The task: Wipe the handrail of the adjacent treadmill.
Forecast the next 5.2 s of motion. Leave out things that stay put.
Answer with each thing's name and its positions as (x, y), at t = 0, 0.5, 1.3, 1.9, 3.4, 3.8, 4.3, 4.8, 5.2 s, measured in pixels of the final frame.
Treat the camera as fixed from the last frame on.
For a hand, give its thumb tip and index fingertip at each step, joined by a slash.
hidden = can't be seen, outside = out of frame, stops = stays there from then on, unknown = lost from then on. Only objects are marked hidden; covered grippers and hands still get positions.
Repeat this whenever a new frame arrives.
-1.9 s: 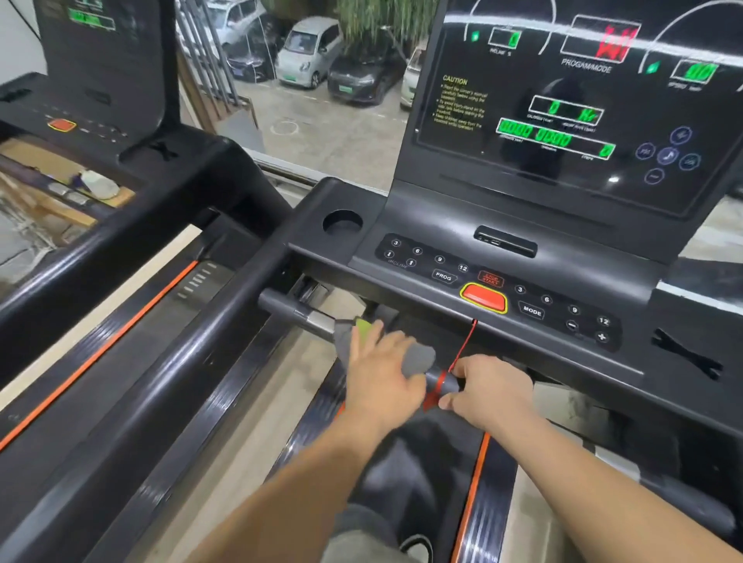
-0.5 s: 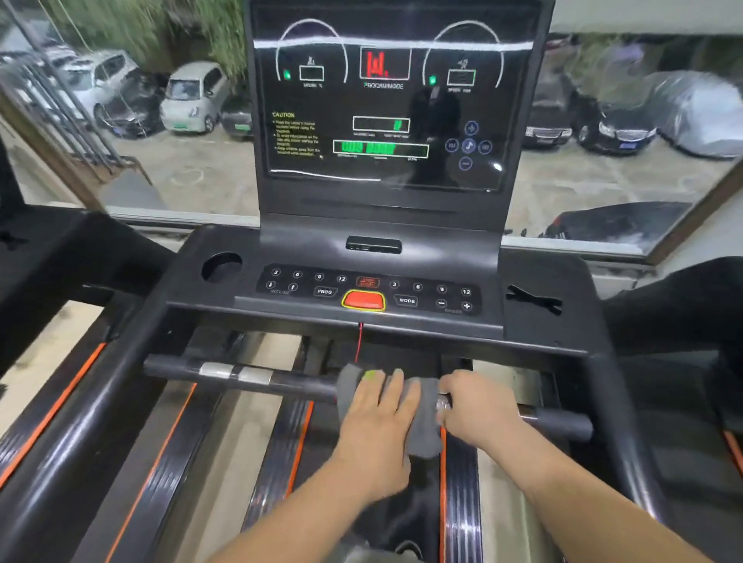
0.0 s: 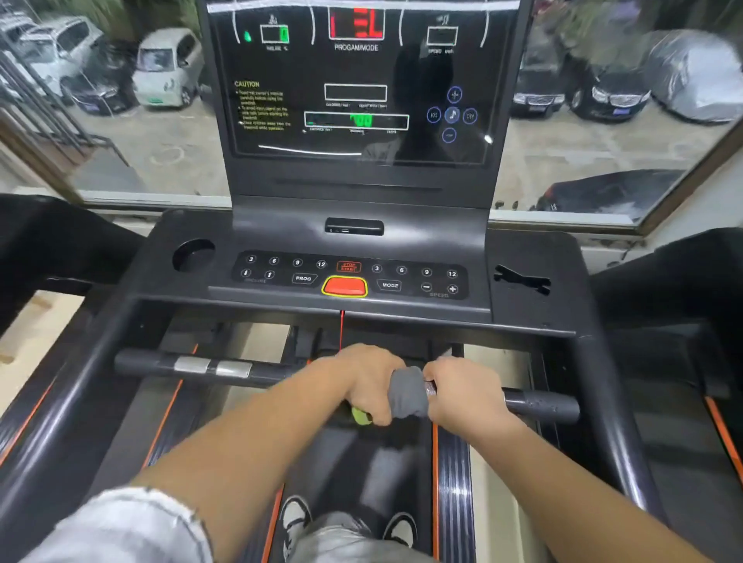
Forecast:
gray and green cleaning cloth: (392, 395) (374, 391) (370, 390) (371, 384) (374, 394) (432, 390) (405, 390) (394, 387) (425, 397)
left hand: (381, 418)/(390, 392) (366, 417)/(388, 369) (365, 423)/(389, 370) (367, 418)/(390, 374) (406, 429)/(391, 372) (479, 425)/(460, 378) (450, 416)/(434, 380) (415, 415)/(409, 380) (431, 440)/(453, 369)
right hand: (430, 395)/(430, 386) (434, 395)/(432, 392) (451, 396)/(459, 384) (454, 402)/(465, 393) (462, 412)/(470, 377) (516, 411)/(511, 403) (509, 406)/(498, 385) (506, 405)/(500, 377) (506, 406)/(498, 387)

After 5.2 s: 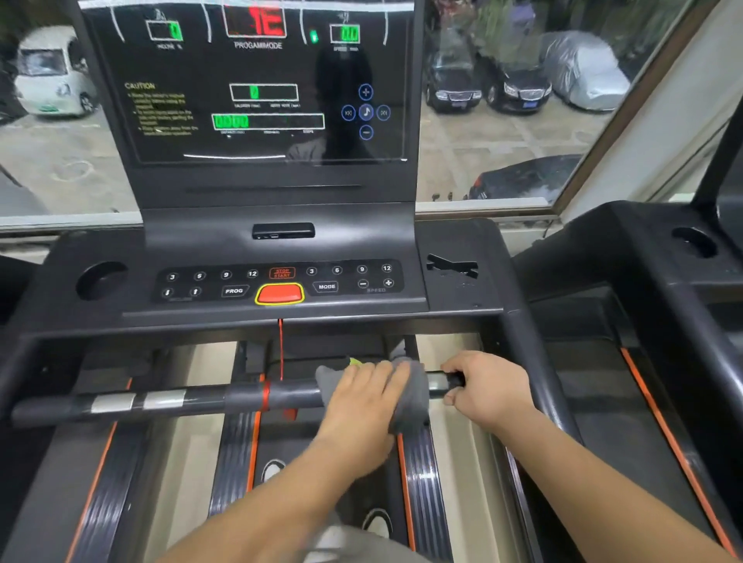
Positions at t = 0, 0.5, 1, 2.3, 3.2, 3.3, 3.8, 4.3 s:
gray and green cleaning cloth: (374, 392) (354, 388) (366, 380) (445, 376) (482, 399) (480, 402) (455, 395) (459, 373)
left hand: (383, 434)/(397, 361) (366, 402)/(369, 377) (373, 412)/(390, 376) (473, 434)/(482, 373) (490, 370)/(481, 367) (495, 352)/(478, 367) (437, 389)/(447, 373) (454, 401)/(458, 379)
right hand: (450, 388)/(441, 370) (450, 388)/(444, 361) (448, 387)/(441, 368) (519, 395)/(552, 394) (518, 394)/(550, 391) (517, 395)/(546, 393) (518, 395)/(552, 393) (520, 392)/(552, 392)

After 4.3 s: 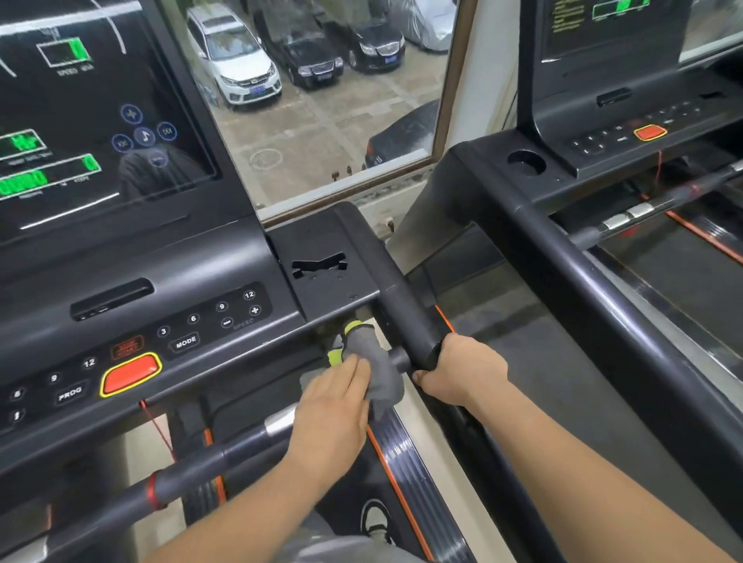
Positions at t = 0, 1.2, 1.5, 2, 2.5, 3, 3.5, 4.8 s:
gray and green cleaning cloth: (358, 371) (375, 382) (391, 359) (366, 370) (286, 433) (266, 418) (317, 370) (339, 224)
left hand: (359, 402)/(360, 376) (357, 353)/(354, 360) (425, 363)/(381, 363) (375, 405)/(370, 364) (276, 425)/(264, 419) (268, 441)/(262, 443) (293, 345)/(310, 337) (342, 250)/(351, 216)
right hand: (415, 367)/(443, 354) (420, 368)/(445, 353) (425, 359)/(446, 352) (405, 372)/(432, 336) (369, 381)/(374, 365) (393, 374)/(375, 363) (377, 271)/(375, 281) (365, 260)/(376, 264)

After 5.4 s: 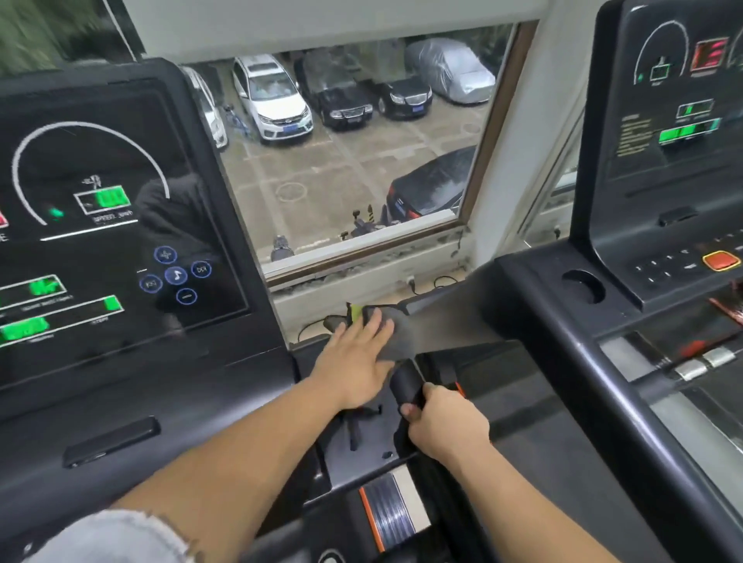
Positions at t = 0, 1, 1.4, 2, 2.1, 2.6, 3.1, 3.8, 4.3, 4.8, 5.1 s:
gray and green cleaning cloth: (377, 333) (357, 413) (363, 407) (366, 424) (369, 447) (378, 445) (354, 376) (383, 451) (330, 410) (349, 452) (347, 463)
left hand: (390, 359)/(389, 317) (369, 470)/(352, 437) (372, 432)/(364, 415) (374, 466)/(369, 445) (378, 527)/(382, 467) (380, 536)/(381, 457) (368, 371)/(352, 334) (402, 511)/(397, 444) (333, 450)/(337, 412) (351, 430)/(344, 399) (367, 416)/(356, 399)
right hand: (406, 401)/(422, 401) (405, 402)/(421, 400) (406, 403)/(422, 405) (403, 404)/(421, 406) (402, 404)/(420, 408) (418, 392)/(423, 413) (435, 402)/(437, 431) (420, 395)/(414, 401) (405, 404)/(400, 394) (399, 405)/(387, 380) (402, 411)/(387, 381)

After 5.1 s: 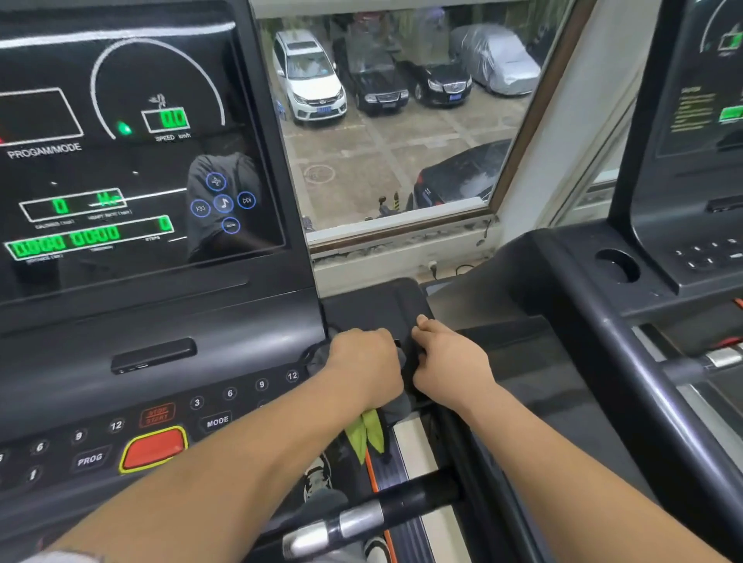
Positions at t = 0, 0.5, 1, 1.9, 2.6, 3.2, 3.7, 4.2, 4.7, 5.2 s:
gray and green cleaning cloth: (366, 400) (380, 384) (385, 399) (388, 383) (388, 399) (396, 401) (398, 398) (398, 419) (396, 348) (436, 348)
left hand: (389, 360)/(379, 344) (363, 351)/(373, 340) (396, 357)/(395, 339) (397, 405)/(381, 377) (378, 367)/(377, 356) (399, 375)/(399, 366) (392, 382)/(402, 365) (395, 487)/(416, 434) (424, 367)/(410, 324) (451, 378)/(447, 356)
right hand: (422, 359)/(410, 333) (424, 364)/(411, 325) (420, 366)/(406, 333) (424, 362)/(408, 324) (422, 360)/(408, 327) (430, 359)/(408, 325) (433, 358)/(411, 326) (451, 360)/(425, 324) (454, 334)/(430, 332) (501, 393)/(495, 417)

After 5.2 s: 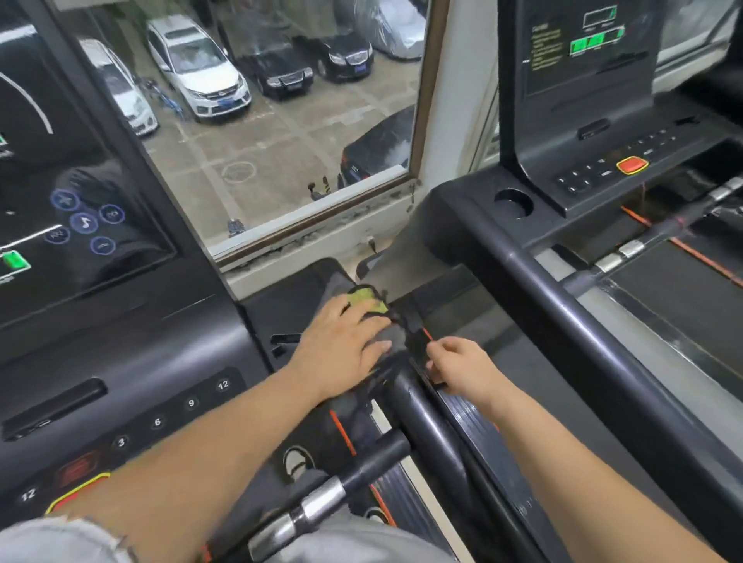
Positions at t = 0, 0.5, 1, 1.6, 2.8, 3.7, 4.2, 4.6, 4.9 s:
gray and green cleaning cloth: (363, 319) (389, 380) (380, 368) (383, 377) (395, 388) (386, 375) (440, 451) (419, 413) outside
left hand: (382, 343)/(376, 324) (364, 354)/(391, 325) (324, 388)/(346, 352) (308, 410)/(332, 380) (306, 427)/(315, 416) (289, 424)/(308, 413) (336, 461)/(354, 454) (339, 499)/(360, 484) outside/(466, 555)
right hand: (430, 344)/(429, 367) (383, 401)/(406, 352) (386, 364)/(413, 344) (364, 386)/(413, 349) (402, 391)/(427, 377) (374, 407)/(399, 390) (423, 450)/(466, 453) (404, 432)/(437, 413) outside

